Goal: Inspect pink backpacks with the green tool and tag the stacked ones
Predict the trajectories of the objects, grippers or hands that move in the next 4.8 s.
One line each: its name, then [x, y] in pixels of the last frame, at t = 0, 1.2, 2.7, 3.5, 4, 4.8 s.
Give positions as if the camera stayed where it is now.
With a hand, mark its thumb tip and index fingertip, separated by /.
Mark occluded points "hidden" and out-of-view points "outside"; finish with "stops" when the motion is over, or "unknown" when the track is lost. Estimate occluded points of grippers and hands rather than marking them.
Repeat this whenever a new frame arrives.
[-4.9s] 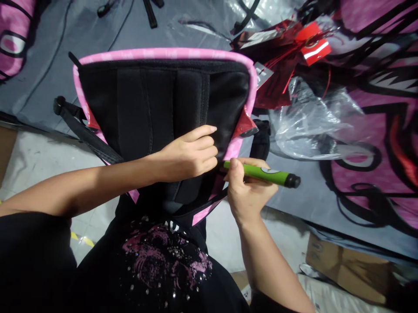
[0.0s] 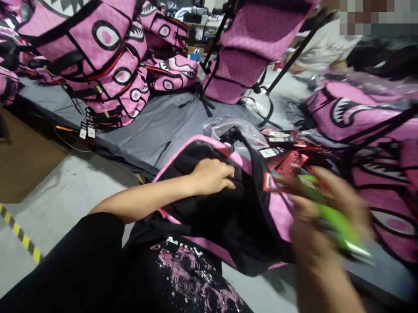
green pen-shaped tool: [334, 222] [243, 193] [235, 179] [227, 180] stops
pink shark backpack with black back: [225, 204] [231, 197] [219, 194] [217, 189] [217, 187] [216, 185]
left hand: [231, 182]/[226, 176] [219, 177]/[243, 153] [218, 167]/[233, 153] stops
right hand: [293, 198]/[319, 173] [230, 186]/[231, 173] [225, 178]/[222, 173] [219, 179]/[217, 177] stops

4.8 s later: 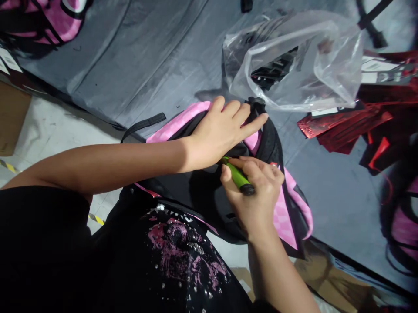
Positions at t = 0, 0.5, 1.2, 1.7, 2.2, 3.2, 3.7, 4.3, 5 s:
green pen-shaped tool: [238, 177] [238, 176] [221, 175] [208, 166] [209, 167] [210, 163] [366, 124] [316, 99] [289, 85]
pink shark backpack with black back: [219, 174] [220, 181] [238, 199] [229, 192] [221, 185] [221, 185] [213, 184] [206, 162] [207, 184]
clear plastic bag of black pieces: [291, 61] [291, 61] [291, 61] [291, 61] [291, 61] [291, 61] [291, 61] [284, 57] [277, 53]
left hand: [233, 147]/[265, 116] [227, 148]/[268, 114] [188, 143]/[245, 102] [185, 139]/[238, 104] [187, 135]/[235, 104] [186, 132]/[232, 104] [187, 129]/[234, 100] [182, 131]/[233, 96] [185, 137]/[230, 101]
right hand: [222, 167]/[225, 163] [225, 167]/[227, 165] [211, 169]/[212, 167] [196, 162]/[199, 158] [196, 160]/[200, 156] [198, 158]/[200, 154] [309, 108]/[304, 87] unknown

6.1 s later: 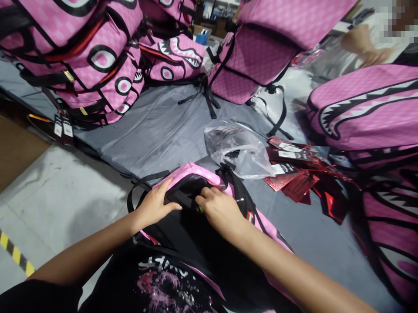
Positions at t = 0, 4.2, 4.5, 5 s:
green pen-shaped tool: [201, 208] [304, 252] [188, 201] [225, 225]
pink shark backpack with black back: [206, 230] [268, 119] stops
pink shark backpack with black back: [366, 113] [366, 113] [179, 182] [182, 192]
left hand: [179, 204]/[175, 178] [133, 228]/[128, 211] [181, 246]/[188, 222] [242, 198]/[237, 186]
right hand: [205, 201]/[199, 203] [278, 237]/[267, 207] [187, 206]/[184, 188] [219, 226]/[222, 214]

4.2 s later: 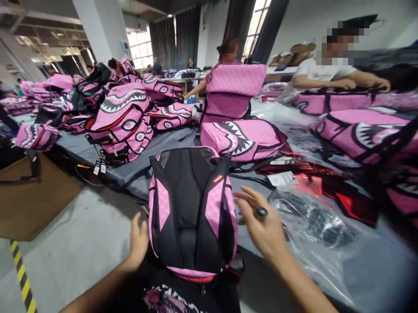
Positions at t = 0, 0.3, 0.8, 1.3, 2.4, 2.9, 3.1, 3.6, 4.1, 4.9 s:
green pen-shaped tool: [259, 211] [185, 200] [223, 224] [221, 230] [266, 218] [262, 218] [259, 216] [262, 213] stops
pink shark backpack with black back: [191, 209] [189, 204] [196, 210] [195, 203] [203, 193] [203, 190] stops
left hand: [147, 222]/[144, 203] [188, 249]/[192, 226] [230, 197]/[227, 190] [209, 186]/[203, 178] [231, 206]/[230, 205] [232, 204]/[230, 205] [231, 202]/[229, 206] [230, 203]/[231, 207] [230, 203]/[230, 209] [230, 203]/[229, 205]
right hand: [236, 201]/[235, 190] [185, 204]/[182, 190] [219, 226]/[218, 214] [217, 230]/[216, 221] [249, 208]/[249, 209] [245, 207]/[246, 210] [244, 206]/[244, 209] stops

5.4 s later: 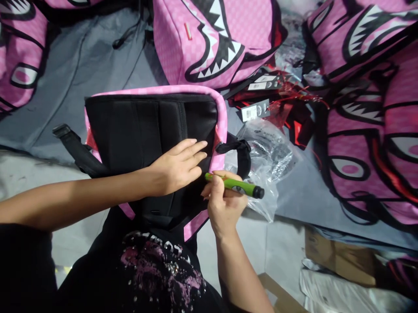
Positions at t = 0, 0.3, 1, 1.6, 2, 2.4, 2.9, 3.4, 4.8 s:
green pen-shaped tool: [234, 184] [246, 205] [183, 205] [184, 210] [190, 186] [183, 184] [178, 180] [179, 179] [157, 176]
pink shark backpack with black back: [155, 158] [150, 177] [169, 231] [180, 206] [179, 198] [172, 195] [167, 189] [168, 189] [184, 196]
left hand: [195, 172]/[193, 170] [182, 180]/[168, 175] [146, 166]/[153, 141] [160, 172]/[187, 134] [164, 160]/[178, 126] [166, 160]/[176, 125] [171, 162]/[179, 125] [172, 164]/[179, 125] [134, 153]/[157, 122]
right hand: [217, 175]/[216, 174] [214, 189]/[214, 180] [173, 195]/[158, 195] [170, 212]/[166, 187] [179, 184]/[175, 175] [174, 185]/[168, 177] [170, 181]/[165, 173] [170, 181]/[165, 173] [147, 176]/[145, 168]

